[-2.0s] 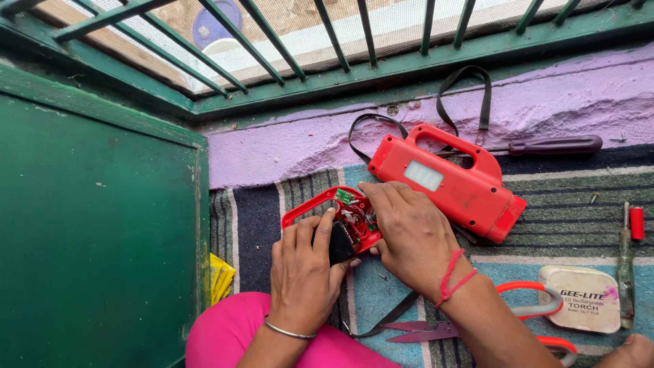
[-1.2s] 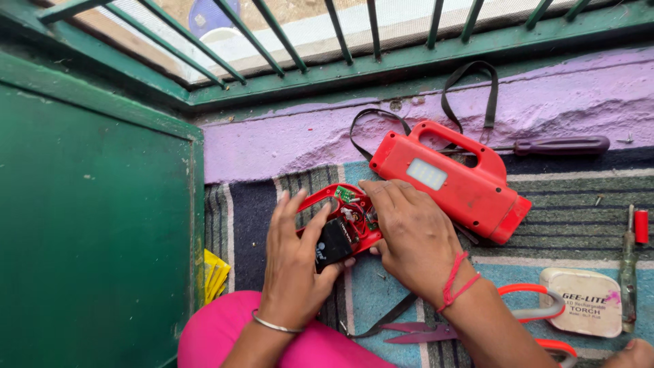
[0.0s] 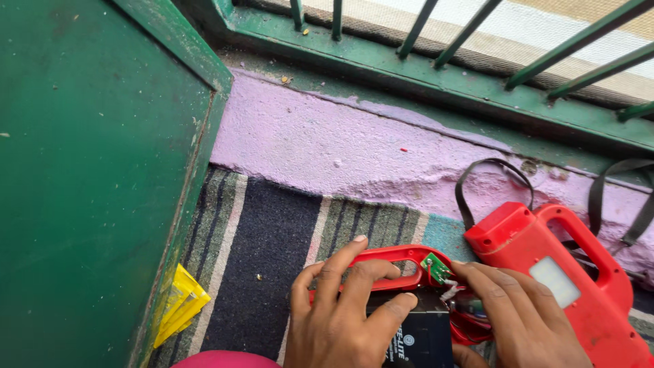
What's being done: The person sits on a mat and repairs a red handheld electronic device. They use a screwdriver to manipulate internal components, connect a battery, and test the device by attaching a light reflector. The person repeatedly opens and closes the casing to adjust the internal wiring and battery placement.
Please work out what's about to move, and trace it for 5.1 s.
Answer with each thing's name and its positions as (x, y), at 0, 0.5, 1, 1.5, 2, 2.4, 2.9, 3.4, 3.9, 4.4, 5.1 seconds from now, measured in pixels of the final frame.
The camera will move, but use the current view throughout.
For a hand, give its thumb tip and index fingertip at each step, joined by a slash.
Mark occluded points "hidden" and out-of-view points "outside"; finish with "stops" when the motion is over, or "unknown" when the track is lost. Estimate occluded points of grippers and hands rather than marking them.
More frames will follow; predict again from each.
black rectangular battery: (414, 332) (403, 329) (409, 327) (391, 348) (413, 339) (405, 323) (416, 321) (409, 321) (407, 319) (391, 327) (376, 351)
red torch casing half with wiring: (424, 302) (419, 299) (419, 288) (385, 277) (391, 263) (406, 275) (420, 284) (422, 281) (421, 281) (398, 278) (384, 276)
red torch cover half with white panel: (565, 286) (565, 286) (565, 286) (565, 286) (565, 286) (565, 286) (565, 286) (565, 286) (565, 286) (565, 286) (585, 272)
left hand: (399, 314)/(403, 301) (390, 309)/(381, 297) (387, 355)/(396, 294) (408, 339)/(397, 292) (423, 342)/(402, 332) (384, 364)/(385, 304) (386, 325)/(381, 294) (391, 321)/(380, 298) (391, 351)/(383, 297) (359, 360)/(382, 294) (323, 341)/(322, 279)
right hand: (452, 349)/(468, 264) (444, 352)/(467, 263) (453, 347)/(463, 257) outside/(477, 277) (436, 359)/(440, 298) (431, 356)/(446, 285) (436, 356)/(451, 287) (432, 354)/(448, 283) (429, 351)/(446, 277) (440, 356)/(450, 281) (567, 357)/outside

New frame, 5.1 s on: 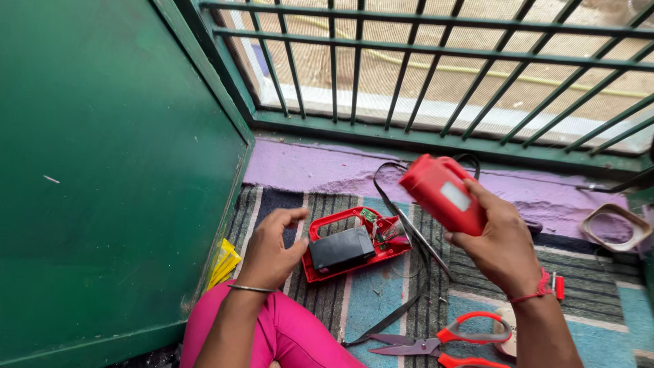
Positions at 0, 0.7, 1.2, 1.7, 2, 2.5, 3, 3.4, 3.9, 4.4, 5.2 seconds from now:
red torch cover half with white panel: (448, 196) (373, 231) (374, 233) (378, 233) (378, 232) (376, 235) (377, 235) (374, 232) (369, 230) (293, 183) (287, 208)
left hand: (310, 241)/(308, 210) (367, 269)/(366, 207) (372, 265)/(371, 212) (378, 265)/(377, 212) (379, 266)/(377, 211) (376, 270)/(380, 209) (371, 270)/(380, 212) (365, 271)/(374, 211) (361, 274)/(370, 206) (310, 215)/(273, 163) (301, 223)/(270, 198)
right hand: (443, 237)/(465, 180) (446, 228)/(443, 215) (421, 235)/(414, 231) (425, 233)/(413, 229) (427, 233)/(414, 230) (426, 236)/(412, 233) (422, 235)/(410, 234) (417, 221)/(407, 227) (400, 237)/(409, 207) (390, 241)/(397, 209) (363, 261)/(346, 233)

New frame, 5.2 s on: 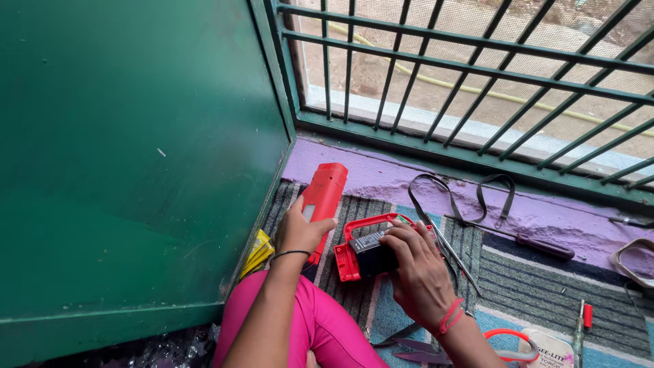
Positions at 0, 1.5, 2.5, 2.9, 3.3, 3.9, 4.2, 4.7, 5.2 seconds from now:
red torch casing half with wiring: (378, 245) (384, 242) (391, 251) stops
left hand: (335, 223)/(306, 196) (368, 283)/(360, 243) (365, 279)/(361, 243) (363, 277)/(365, 240) (363, 275)/(364, 238) (364, 274)/(366, 238) (366, 275)/(368, 239) (365, 277)/(369, 239) (379, 282)/(378, 239)
right hand: (395, 266)/(385, 238) (402, 269)/(393, 232) (430, 268)/(422, 229) (434, 267)/(430, 228) (436, 267)/(431, 230) (437, 264)/(432, 230) (437, 264)/(431, 231) (437, 263)/(430, 234) (432, 262)/(427, 234)

